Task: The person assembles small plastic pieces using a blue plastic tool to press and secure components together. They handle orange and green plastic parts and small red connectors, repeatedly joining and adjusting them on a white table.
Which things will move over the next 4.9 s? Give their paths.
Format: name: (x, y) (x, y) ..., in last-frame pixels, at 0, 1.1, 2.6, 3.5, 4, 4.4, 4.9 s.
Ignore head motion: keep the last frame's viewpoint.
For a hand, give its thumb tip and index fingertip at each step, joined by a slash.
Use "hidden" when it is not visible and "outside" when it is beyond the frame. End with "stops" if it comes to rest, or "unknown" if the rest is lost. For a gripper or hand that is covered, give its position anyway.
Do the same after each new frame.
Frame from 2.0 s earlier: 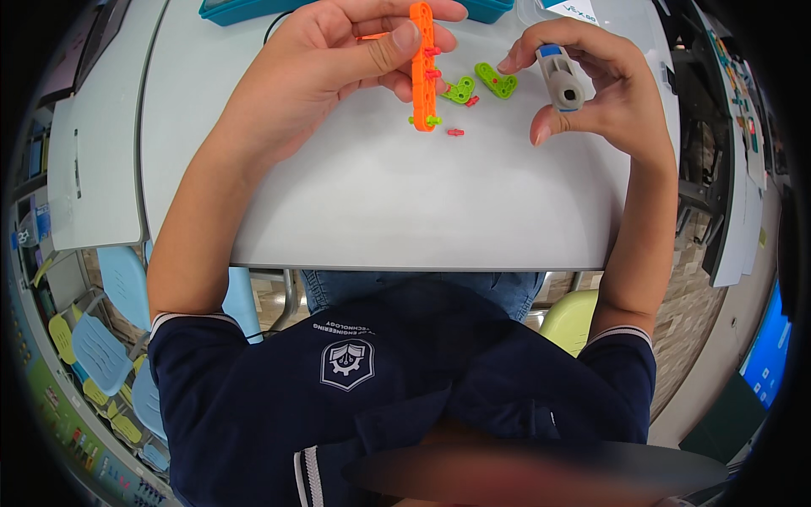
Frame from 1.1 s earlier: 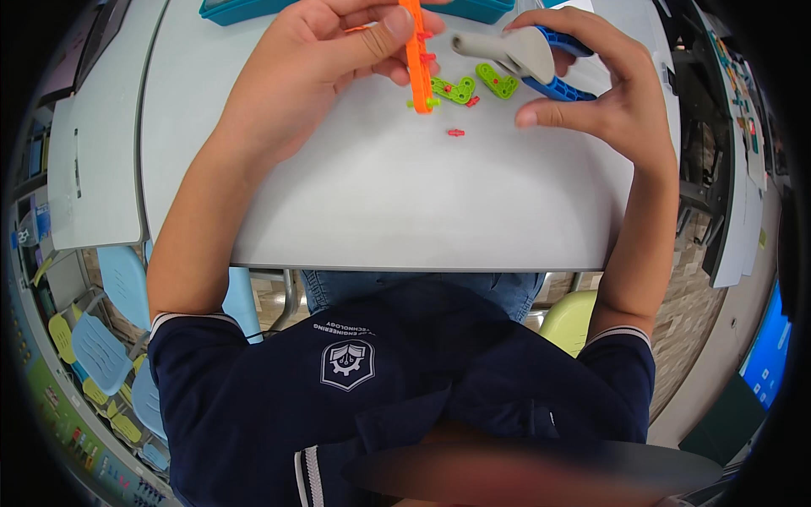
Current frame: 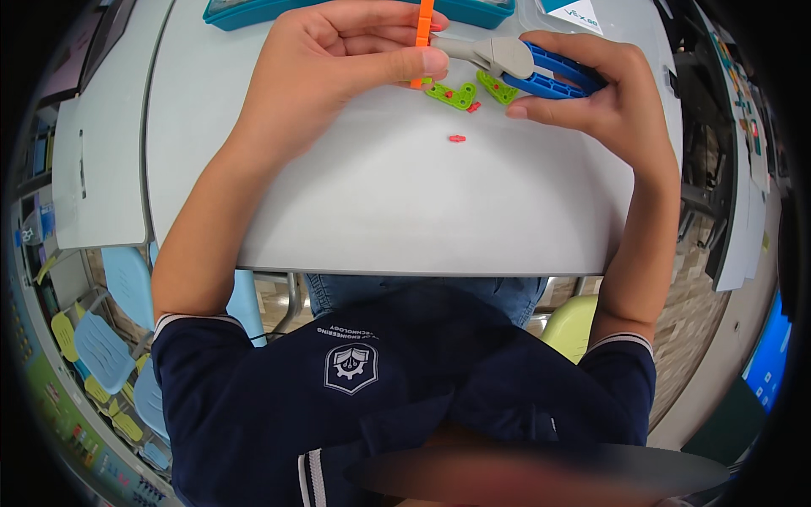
blue and grey pin pliers: (522, 62) (533, 67) (518, 54) (584, 34) (525, 62) (514, 68) (523, 53)
long orange beam: (423, 33) (417, 28) (424, 39) (366, 21) (407, 21) (420, 38) (404, 40)
small red connector pin: hidden (454, 59) (387, 158) stops
small red connector pin: (435, 27) hidden hidden hidden (442, 51) (437, 57) (431, 66)
small green connector pin: (423, 81) (418, 74) (417, 88) (368, 27) (397, 65) stops
left hand: (419, 60)/(423, 19) (416, 50)/(420, 22) (432, 68)/(429, 37) (377, 1)/outside (418, 45)/(412, 18) (419, 68)/(417, 41) (412, 67)/(401, 35)
right hand: (518, 114)/(523, 46) (533, 107)/(537, 51) (513, 113)/(513, 34) (571, 80)/(572, 39) (522, 106)/(530, 47) (514, 113)/(519, 49) (520, 108)/(521, 34)

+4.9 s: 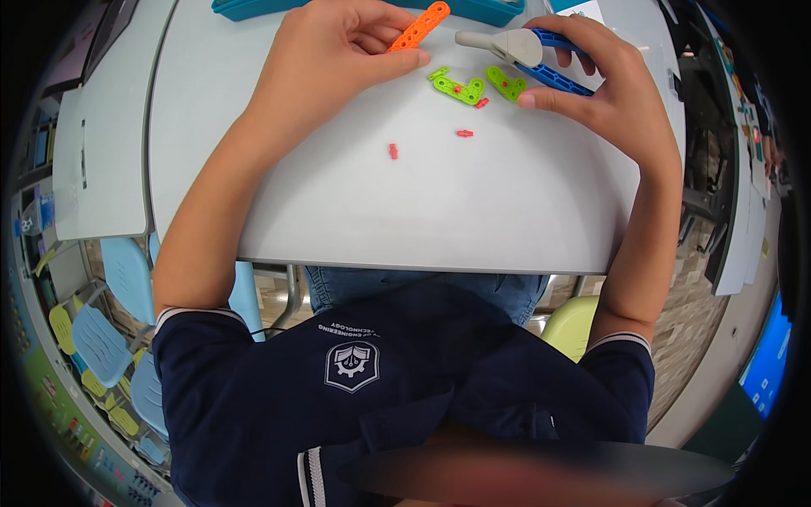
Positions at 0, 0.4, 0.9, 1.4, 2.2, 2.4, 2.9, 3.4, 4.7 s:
blue and grey pin pliers: (530, 52) (522, 53) (507, 62) (514, 71) (563, 51) (545, 58) (537, 58) (523, 63) (457, 175)
long orange beam: (412, 35) (410, 21) (406, 20) (412, 23) (389, 13) (397, 13) (426, 31) (426, 36) (393, 5)
small green connector pin: (407, 58) (408, 58) (408, 55) (414, 61) (478, 29) (464, 41) (457, 46) (445, 56) (413, 63)
left hand: (419, 62)/(409, 31) (411, 24)/(417, 8) (402, 19)/(411, 7) (416, 29)/(418, 12) (401, 12)/outside (412, 22)/(409, 4) (432, 59)/(427, 35) (427, 65)/(421, 33) (404, 13)/outside
right hand: (526, 106)/(528, 33) (517, 110)/(516, 33) (511, 106)/(508, 26) (513, 131)/(525, 57) (561, 106)/(571, 46) (540, 110)/(551, 42) (536, 111)/(547, 45) (524, 122)/(521, 40) (475, 193)/(454, 131)

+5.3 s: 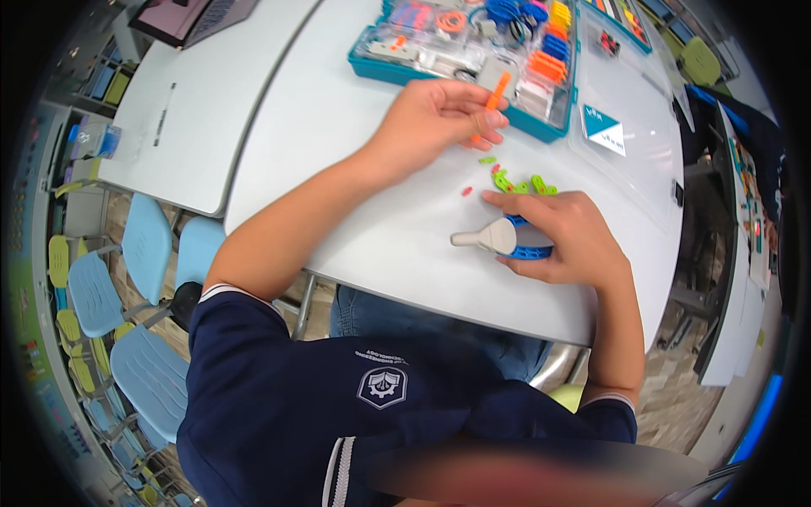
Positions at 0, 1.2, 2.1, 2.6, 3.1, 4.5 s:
blue and grey pin pliers: (508, 237) (635, 130) (627, 146) stops
long orange beam: (494, 101) (486, 96) (480, 121) (480, 141) hidden hidden
green L-shaped beam: (542, 186) (542, 186) (544, 186) (554, 163) (525, 170) (530, 157)
small red connector pin: (549, 191) (549, 191) (546, 188) (541, 186) (533, 183) (534, 165)
left hand: (499, 118)/(502, 106) (493, 113)/(494, 100) (485, 136)/(484, 112) (488, 149)/(492, 128) (514, 173)/(517, 158) (508, 160)/(513, 142)
right hand: (515, 263)/(492, 200) (612, 142)/(640, 119) (537, 198)/(550, 182) (551, 177)/(555, 168) (524, 184)/(523, 174) (529, 180)/(552, 172)

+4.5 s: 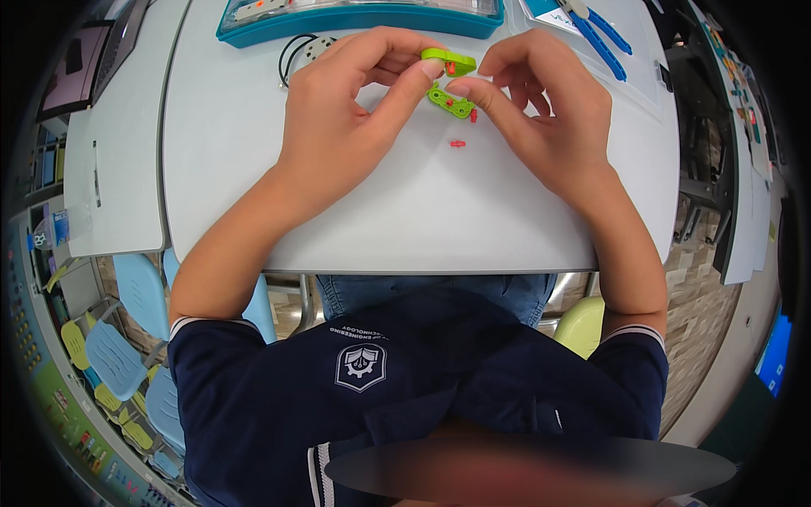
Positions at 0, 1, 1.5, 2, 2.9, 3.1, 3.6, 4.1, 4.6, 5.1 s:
green L-shaped beam: (449, 60) (464, 76) (458, 90) (450, 89) (448, 62) (445, 52) (438, 59) (436, 65) (439, 68) (446, 60)
small red connector pin: (450, 67) (466, 73) (457, 86) (448, 99) (451, 70) (452, 61) (456, 88) (474, 75) stops
left hand: (426, 72)/(429, 50) (433, 88)/(443, 56) (412, 85)/(443, 74) (418, 92)/(424, 70) (424, 85)/(424, 55) (423, 79)/(423, 52) (419, 80)/(421, 60) (408, 73)/(420, 52) (411, 76)/(417, 53) (404, 82)/(438, 73)
right hand: (463, 89)/(489, 71) (487, 85)/(492, 69) (488, 94)/(481, 73) (469, 107)/(478, 91) (481, 64)/(484, 51) (462, 86)/(470, 71) (464, 104)/(477, 103) (493, 80)/(495, 71) (491, 113)/(493, 86) (470, 121)/(479, 91)

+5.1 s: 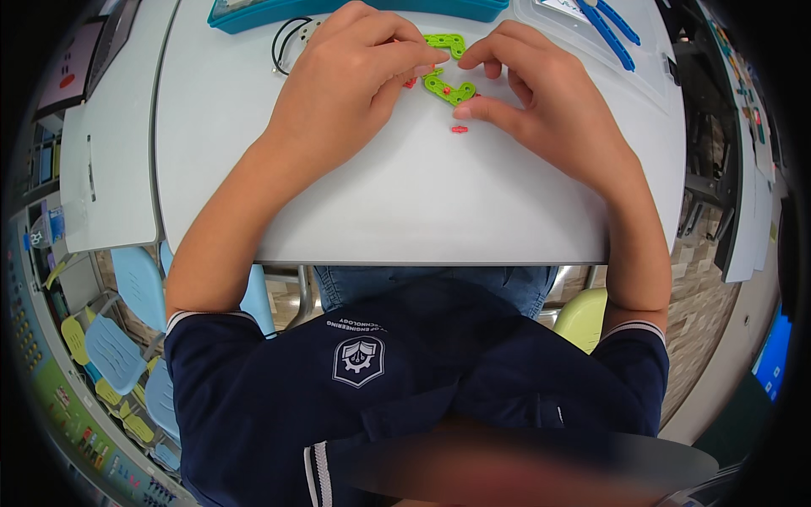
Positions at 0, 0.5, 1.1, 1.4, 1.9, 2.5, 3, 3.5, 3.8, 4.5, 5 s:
green L-shaped beam: (450, 91) (467, 72) (477, 82) (477, 88) (483, 82) (485, 136) (455, 78) (459, 90) stops
small red connector pin: (446, 90) (461, 88) (482, 85) (479, 90) (493, 69) (510, 44) (504, 42) (492, 79) stops
left hand: (401, 66)/(437, 57) (430, 69)/(444, 48) (443, 87)/(452, 66) (440, 95)/(448, 75) (458, 94)/(456, 72) (449, 117)/(470, 110) (426, 84)/(443, 65) (425, 73)/(437, 60) outside (188, 2)/(181, 21) (367, 53)/(364, 31)
right hand: (471, 107)/(480, 75) (473, 56)/(470, 51) (477, 60)/(466, 73) (476, 64)/(468, 81) (481, 60)/(468, 78) (518, 32)/(507, 63) (508, 39)/(494, 47) (494, 61)/(497, 58) outside (659, 21)/(652, 27) (635, 19)/(622, 21)

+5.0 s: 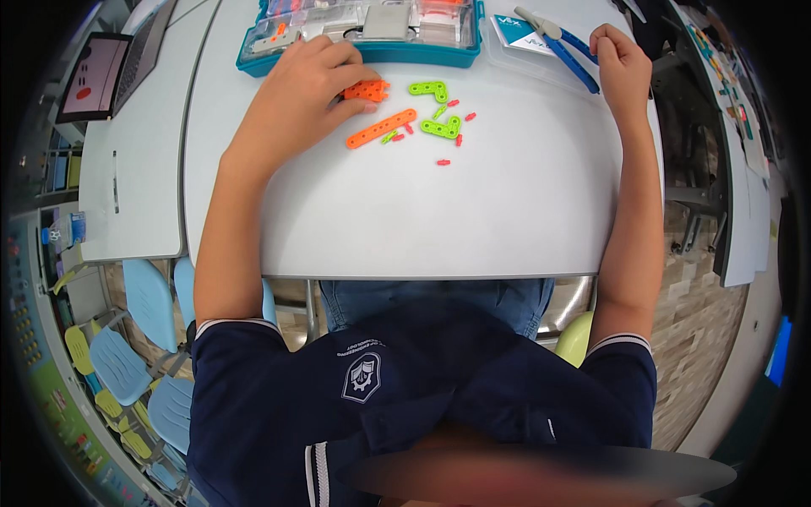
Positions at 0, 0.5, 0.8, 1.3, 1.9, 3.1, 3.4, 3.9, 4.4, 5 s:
long orange beam: (381, 128) (381, 128) (381, 128) (381, 128) (381, 128) (381, 128) (381, 128) (390, 130) (409, 76) (437, 89)
green L-shaped beam: (430, 89) (430, 89) (430, 89) (430, 89) (430, 89) (408, 83) stops
small red connector pin: (454, 103) (454, 103) (454, 103) (454, 103) (454, 103) (454, 103) (454, 103) (459, 100) (467, 74) (445, 90)
left hand: (369, 99)/(367, 80) (371, 79)/(369, 68) outside outside (379, 100)/(374, 92) (401, 91)/(396, 80) (396, 90)/(388, 74) (381, 138)/(369, 121) (409, 87)/(416, 83) (427, 122)/(420, 111)
right hand: (603, 42)/(592, 47) (595, 41)/(581, 41) (593, 41)/(578, 40) (587, 40)/(573, 40) (568, 19)/(561, 21) (466, 102)/(473, 93) (474, 98)/(478, 90) (468, 98)/(470, 92) (478, 76)/(480, 74) (453, 94)/(459, 95)

